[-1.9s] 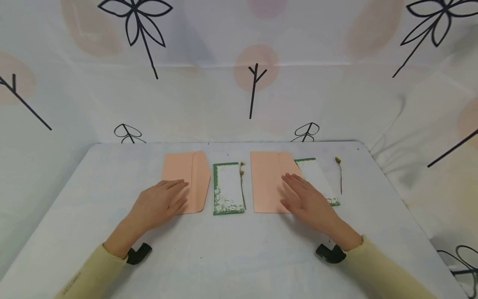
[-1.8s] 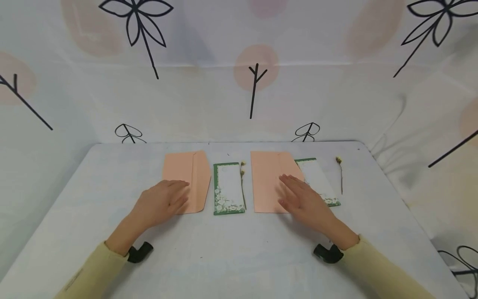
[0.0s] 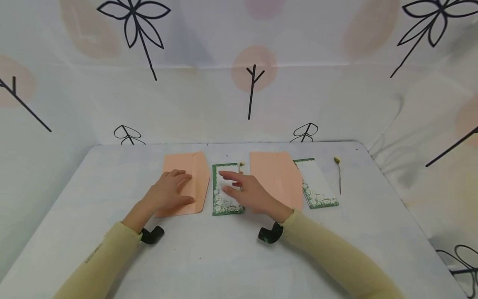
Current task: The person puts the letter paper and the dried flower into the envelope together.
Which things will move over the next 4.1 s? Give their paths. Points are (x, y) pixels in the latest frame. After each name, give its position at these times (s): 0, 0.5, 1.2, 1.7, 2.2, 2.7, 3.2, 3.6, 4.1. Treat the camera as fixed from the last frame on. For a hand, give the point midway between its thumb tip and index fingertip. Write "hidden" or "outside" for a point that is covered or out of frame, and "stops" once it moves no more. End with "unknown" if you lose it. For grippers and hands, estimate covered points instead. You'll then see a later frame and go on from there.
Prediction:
left hand: (198, 188) (198, 188) (199, 187) (199, 187) (198, 186) (197, 183) (196, 179) (196, 175) (196, 179)
right hand: (227, 181) (211, 182) (203, 190) (203, 197) (203, 197) unknown

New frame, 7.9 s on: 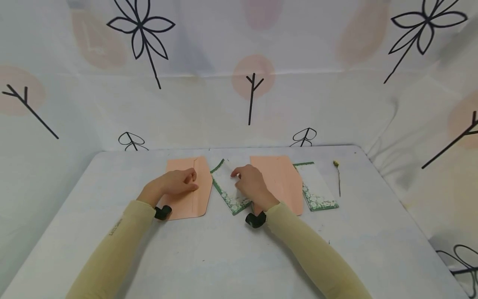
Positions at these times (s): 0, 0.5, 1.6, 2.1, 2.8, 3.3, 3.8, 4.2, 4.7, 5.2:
green-bordered letter paper: (232, 187) (235, 186) (232, 175) (221, 169) (210, 178) (205, 182) (201, 185) stops
right hand: (241, 181) (248, 176) (245, 170) (234, 166) (221, 176) (215, 181) (212, 184) (211, 185) (210, 183) (211, 180)

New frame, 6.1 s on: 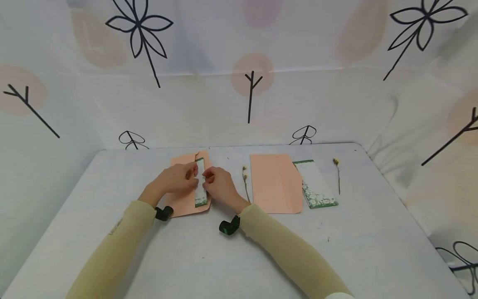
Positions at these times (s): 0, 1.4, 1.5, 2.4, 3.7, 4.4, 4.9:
dried flower with two buds: (246, 188) (246, 188) (246, 188) (246, 188) (242, 188) (240, 184) (236, 177)
right hand: (209, 181) (210, 182) (213, 182) (248, 181) (249, 186) (245, 183) (241, 177)

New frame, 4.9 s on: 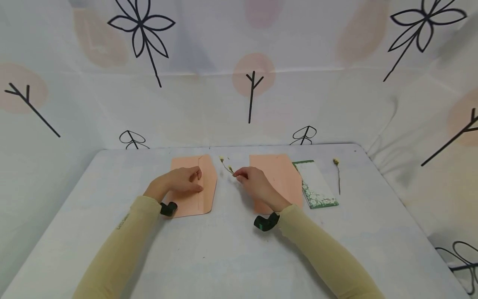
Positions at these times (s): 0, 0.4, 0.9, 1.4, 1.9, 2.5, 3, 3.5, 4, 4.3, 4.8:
dried flower with two buds: (237, 177) (229, 175) (220, 175) (212, 175) (204, 179) (200, 182) (201, 181) (199, 179) stops
left hand: (206, 185) (206, 185) (206, 185) (205, 185) (206, 185) (202, 180) (203, 178) stops
right hand: (242, 177) (234, 175) (224, 174) (216, 175) (210, 177) (206, 180) (207, 178) (204, 176) (203, 178) stops

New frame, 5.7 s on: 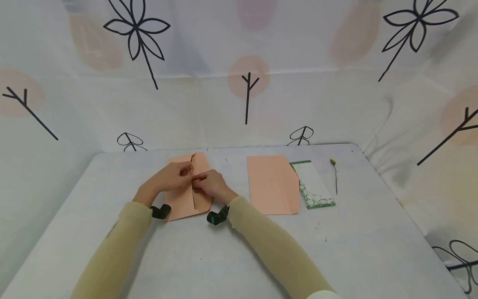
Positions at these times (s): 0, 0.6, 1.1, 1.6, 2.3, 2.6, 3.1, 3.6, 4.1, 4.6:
right hand: (197, 182) (197, 186) (199, 193) (198, 197) (202, 198) (203, 196) (203, 196) (203, 194) (202, 192) (209, 189)

